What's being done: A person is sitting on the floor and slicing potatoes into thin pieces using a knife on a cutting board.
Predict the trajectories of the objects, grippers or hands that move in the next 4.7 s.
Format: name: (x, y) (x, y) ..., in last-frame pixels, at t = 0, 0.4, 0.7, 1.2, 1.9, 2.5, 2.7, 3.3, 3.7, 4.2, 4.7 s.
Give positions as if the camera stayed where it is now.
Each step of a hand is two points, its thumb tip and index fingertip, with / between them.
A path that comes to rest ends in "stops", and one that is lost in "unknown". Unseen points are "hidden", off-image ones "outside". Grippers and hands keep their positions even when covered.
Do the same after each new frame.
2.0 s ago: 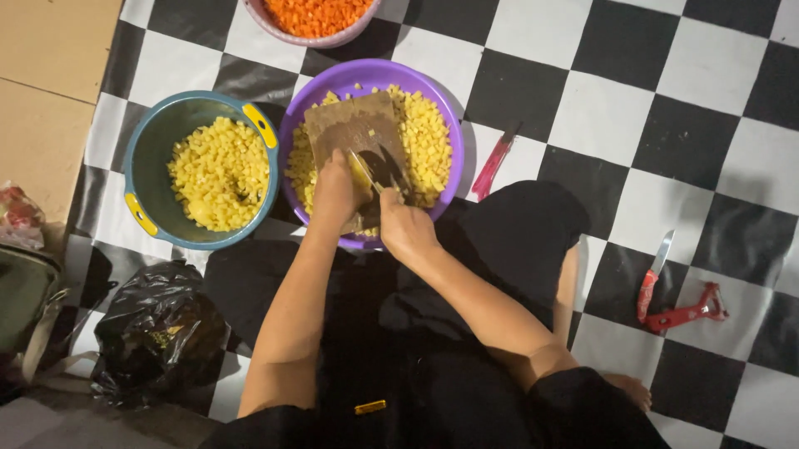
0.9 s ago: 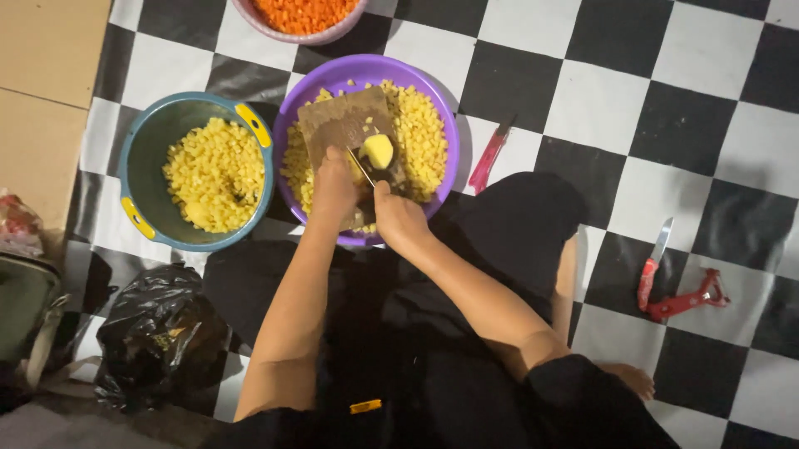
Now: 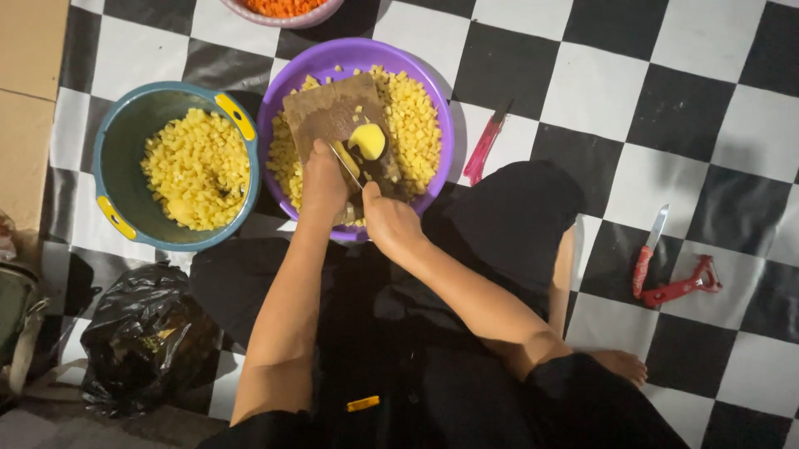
peeled potato: (341, 162) (336, 163) (336, 163) (335, 162) (336, 162) (337, 158) (337, 159) (332, 156) (334, 159) (333, 162) (325, 167)
left hand: (342, 182)/(325, 152) (347, 185)/(319, 146) (344, 169)/(319, 143) (325, 160)/(317, 144) (329, 162)/(320, 148) (335, 161)/(324, 143) (336, 159)/(323, 145) (327, 155)/(322, 147) (327, 158)/(323, 150) (334, 163)/(328, 149) (332, 177)/(323, 162)
right hand: (376, 206)/(373, 201) (372, 194)/(372, 194) (373, 195)/(374, 197) (372, 207)/(369, 197) (374, 207)/(370, 203) (374, 191)/(377, 183) (376, 206)/(367, 172) (376, 209)/(375, 205) (375, 213)/(373, 212) (366, 191)/(367, 198) (365, 200)/(373, 196)

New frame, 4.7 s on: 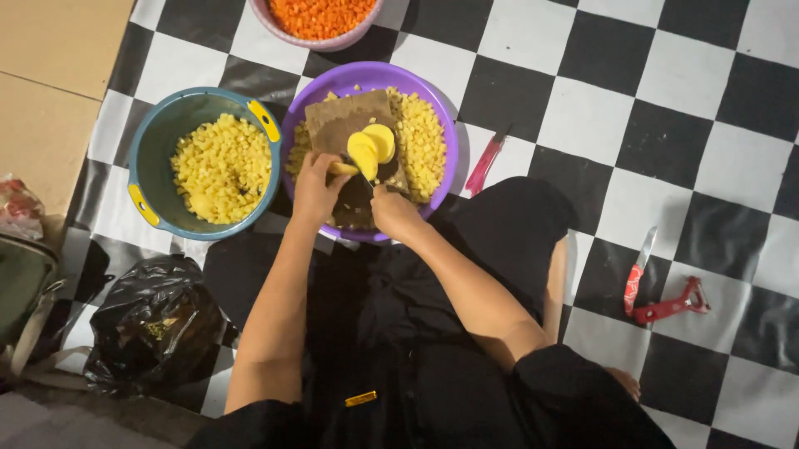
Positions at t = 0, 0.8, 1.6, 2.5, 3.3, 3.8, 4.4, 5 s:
steel kitchen knife: (368, 182) (353, 191) (351, 195) (353, 190) (406, 154) (403, 150) (377, 162) (400, 152)
peeled potato: (342, 168) (333, 182) (337, 178) (351, 163) (362, 157) (366, 162) (343, 188) (349, 153)
round potato slices: (373, 146) (373, 146) (373, 146) (373, 146) (373, 146) (373, 146) (366, 149) (422, 123)
left hand: (348, 178)/(340, 164) (330, 187)/(332, 176) (332, 175)/(332, 169) (352, 162)/(332, 149) (369, 170)/(353, 142) (376, 176)/(351, 149) (350, 195)/(328, 185) (350, 152)/(332, 154)
right hand: (375, 202)/(382, 200) (374, 215)/(374, 210) (365, 216)/(365, 216) (360, 200)/(359, 208) (413, 174)/(418, 172) (412, 169)/(419, 168) (385, 182)/(391, 176) (405, 177)/(408, 170)

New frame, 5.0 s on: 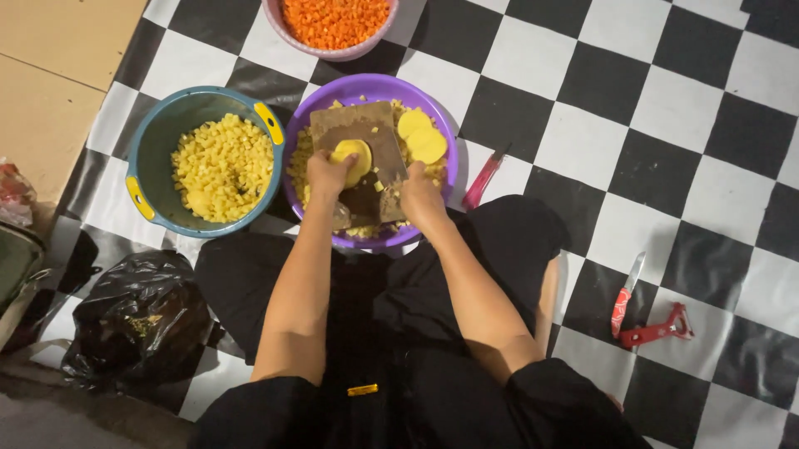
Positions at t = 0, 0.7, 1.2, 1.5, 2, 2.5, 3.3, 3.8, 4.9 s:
steel kitchen knife: (404, 160) (387, 161) (385, 161) (387, 159) (388, 166) (413, 189) (379, 161) stops
peeled potato: (352, 158) (359, 154) (362, 155) (359, 154) (361, 159) stops
left hand: (353, 157)/(335, 157) (365, 178)/(340, 140) (364, 170)/(354, 134) (374, 175)/(359, 149) (367, 183)/(353, 136) (365, 180)/(353, 145) (356, 180)/(354, 147) (350, 164)/(354, 147) (347, 158)/(346, 139)
right hand: (407, 184)/(411, 178) (397, 193)/(397, 183) (396, 191)/(397, 185) (397, 188)/(399, 183) (396, 193)/(400, 185) (420, 222)/(416, 200) (392, 207)/(382, 170) stops

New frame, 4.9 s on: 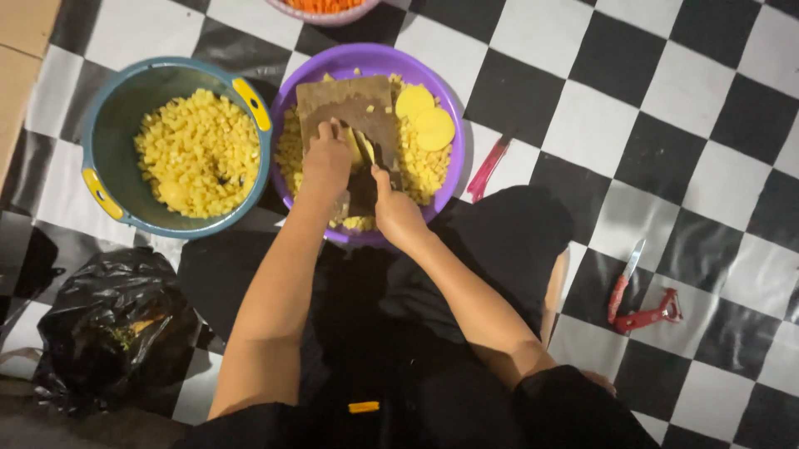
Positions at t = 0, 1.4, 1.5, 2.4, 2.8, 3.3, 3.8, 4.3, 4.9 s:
steel kitchen knife: (372, 158) (370, 169) (369, 168) (358, 172) (364, 162) (359, 166) (356, 164) (357, 165) (350, 167)
left hand: (335, 147)/(333, 124) (349, 157)/(327, 136) (348, 157)/(329, 142) (345, 158)/(335, 140) (343, 157)/(333, 141) (341, 159)/(336, 141) (343, 157)/(335, 142) (340, 157)/(336, 143) (335, 149)/(338, 148)
right hand: (388, 206)/(381, 168) (384, 217)/(377, 180) (385, 217)/(377, 179) (368, 206)/(360, 174) (380, 201)/(372, 166) (379, 213)/(365, 172) (373, 205)/(368, 168) (379, 213)/(371, 173) (360, 211)/(356, 171)

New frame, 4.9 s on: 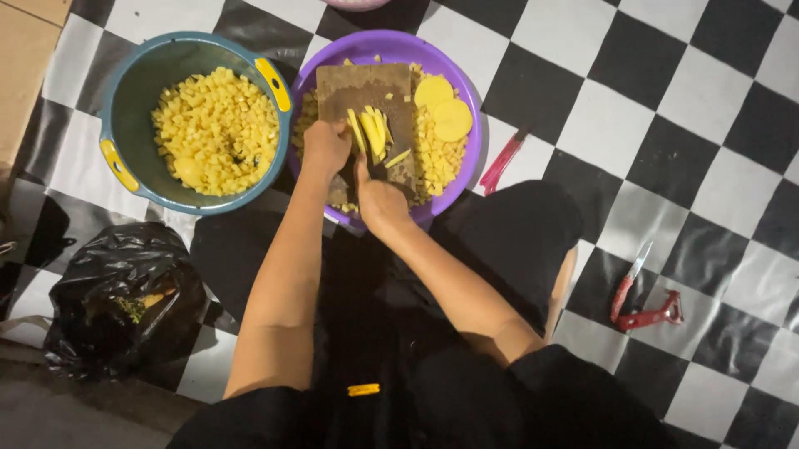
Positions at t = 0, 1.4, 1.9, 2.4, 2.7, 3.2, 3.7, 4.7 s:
steel kitchen knife: (360, 148) (354, 151) (359, 158) (354, 152) (352, 146) (369, 172) (402, 155) (433, 161)
left hand: (343, 131)/(346, 130) (340, 130)/(343, 140) (338, 136)/(342, 133) (339, 135)/(334, 135) (339, 129)/(340, 130) (334, 132)/(336, 131) (331, 138)/(331, 132) (391, 165)/(391, 167)
right hand: (368, 194)/(365, 153) (357, 188)/(359, 156) (377, 200)/(373, 163) (366, 198)/(364, 159) (350, 188)/(357, 185) (379, 184)/(371, 157) (412, 165)/(404, 137) (434, 177)/(439, 145)

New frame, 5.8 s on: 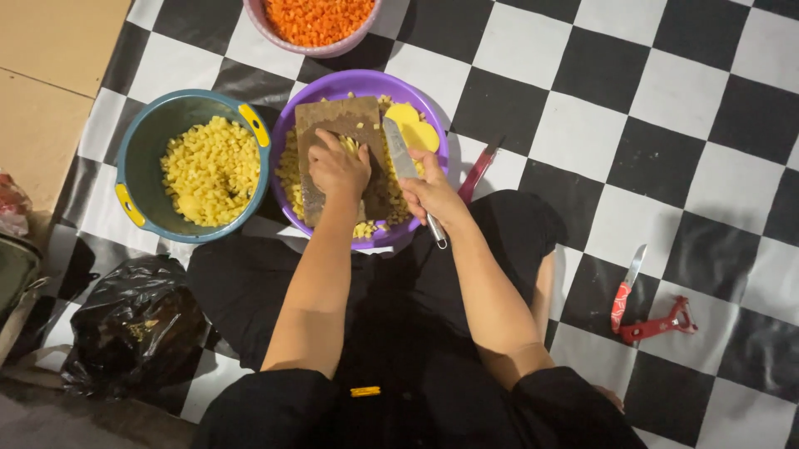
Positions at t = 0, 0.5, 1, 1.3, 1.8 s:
steel kitchen knife: (406, 168) (406, 169) (396, 174) (384, 158) (371, 157)
left hand: (362, 145)/(317, 133) (360, 156)/(332, 126) (355, 172)/(354, 128) (360, 174)/(325, 126) (355, 170)/(328, 152)
right hand: (405, 181)/(411, 152) (405, 181)/(411, 155) (391, 189)/(397, 163) (395, 190)/(390, 163) (390, 195)/(381, 167)

